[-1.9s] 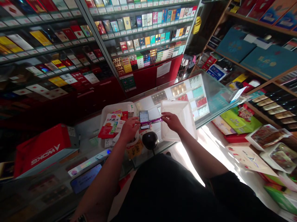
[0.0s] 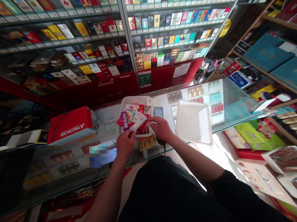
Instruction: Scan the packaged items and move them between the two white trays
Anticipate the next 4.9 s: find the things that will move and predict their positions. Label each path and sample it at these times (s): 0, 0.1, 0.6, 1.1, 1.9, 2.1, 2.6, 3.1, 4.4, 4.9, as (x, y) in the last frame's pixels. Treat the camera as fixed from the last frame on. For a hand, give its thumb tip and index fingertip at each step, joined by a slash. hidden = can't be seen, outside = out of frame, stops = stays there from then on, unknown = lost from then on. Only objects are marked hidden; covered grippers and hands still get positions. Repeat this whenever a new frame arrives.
small square white sachet: (139, 117) (139, 117) (139, 117) (139, 117) (139, 117) (139, 117) (139, 117) (139, 117) (133, 106) (147, 105)
left hand: (134, 133)/(135, 133) (140, 136)/(140, 136) (158, 144)/(159, 145) (156, 150)/(158, 150) (155, 153)/(156, 156) (156, 150)/(157, 153) (149, 139)/(150, 141) (134, 127)/(130, 123) (132, 114)/(131, 109) (145, 114)/(145, 108)
right hand: (151, 123)/(147, 122) (166, 126)/(162, 125) (182, 140)/(179, 137) (185, 140)/(183, 136) (167, 143)/(163, 127) (166, 142)/(163, 127) (165, 141)/(163, 125) (145, 115)/(144, 115) unknown

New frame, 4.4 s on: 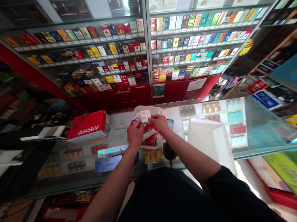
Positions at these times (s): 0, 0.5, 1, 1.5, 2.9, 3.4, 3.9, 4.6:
small square white sachet: (145, 116) (159, 117) (171, 118) (174, 120) (172, 127) (173, 128) (173, 129) (176, 126)
left hand: (143, 123)/(143, 119) (156, 125)/(156, 120) (164, 130)/(167, 119) (162, 134)/(169, 123) (161, 138)/(168, 130) (164, 137)/(169, 130) (164, 137)/(170, 129) (168, 135)/(172, 128)

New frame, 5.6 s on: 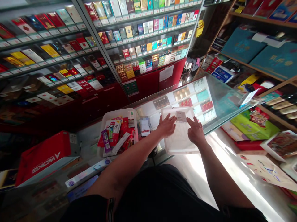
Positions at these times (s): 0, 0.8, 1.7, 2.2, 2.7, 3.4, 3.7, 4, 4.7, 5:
long white stick packet: (120, 143) (120, 143) (120, 143) (117, 140) (112, 143) (118, 133) (128, 131) (139, 129) (147, 132) (151, 129)
left hand: (175, 125)/(178, 118) (156, 127)/(159, 118) (119, 148)/(119, 147) (116, 145)/(117, 145) (109, 139)/(112, 138) (108, 134)/(108, 132) (120, 135)/(121, 135) (130, 133)/(131, 134) (139, 134)/(141, 134) (142, 134)/(143, 134)
right hand: (191, 130)/(186, 118) (168, 124)/(164, 115) (122, 138)/(123, 134) (122, 134)/(119, 133) (116, 135)/(113, 133) (131, 129)/(133, 131) (141, 124)/(141, 127) (150, 123)/(149, 125) (159, 127)/(158, 128) (161, 125)/(160, 126)

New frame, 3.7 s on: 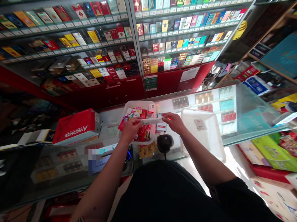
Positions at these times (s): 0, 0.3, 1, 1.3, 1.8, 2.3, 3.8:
long white stick packet: (151, 121) (161, 122) (166, 127) (171, 125) (185, 126) (194, 124) (190, 128)
left hand: (142, 122)/(143, 123) (150, 124)/(151, 125) (157, 127)/(159, 128) (160, 127)/(162, 128) (177, 132)/(178, 132) (191, 131)/(191, 130) (144, 136)/(141, 136)
right hand: (163, 118)/(162, 120) (171, 119)/(170, 121) (178, 124)/(177, 125) (181, 123)/(180, 125) (193, 120)/(190, 120) (198, 118)/(194, 117) (151, 122)/(150, 122)

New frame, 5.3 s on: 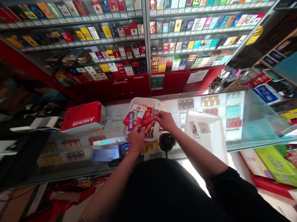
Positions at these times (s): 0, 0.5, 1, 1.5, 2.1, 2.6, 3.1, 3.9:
red stick packet: (148, 121) (159, 119) (168, 122) (168, 125) (183, 122) (200, 127) (203, 128) (201, 129)
left hand: (144, 127)/(143, 125) (155, 125)/(153, 118) (163, 131)/(160, 120) (163, 133)/(160, 122) (182, 130)/(176, 118) (207, 130)/(198, 122) (213, 129)/(204, 123) (157, 107)/(157, 104)
right hand: (155, 117)/(155, 118) (167, 122)/(165, 117) (174, 132)/(174, 122) (175, 134)/(173, 125) (193, 131)/(188, 124) (210, 134)/(200, 131) (206, 132)/(201, 133) (166, 116)/(169, 110)

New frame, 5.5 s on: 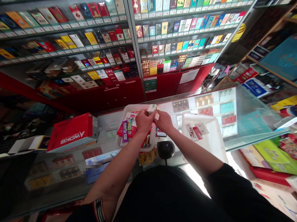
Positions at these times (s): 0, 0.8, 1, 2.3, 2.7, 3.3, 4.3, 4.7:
small white and green box: (152, 109) (161, 114) (162, 117) (187, 116) (196, 118) (194, 120) (189, 119) (187, 121)
right hand: (153, 116)/(154, 114) (162, 118)/(160, 117) (165, 124)/(160, 119) (191, 129)/(184, 112) unknown

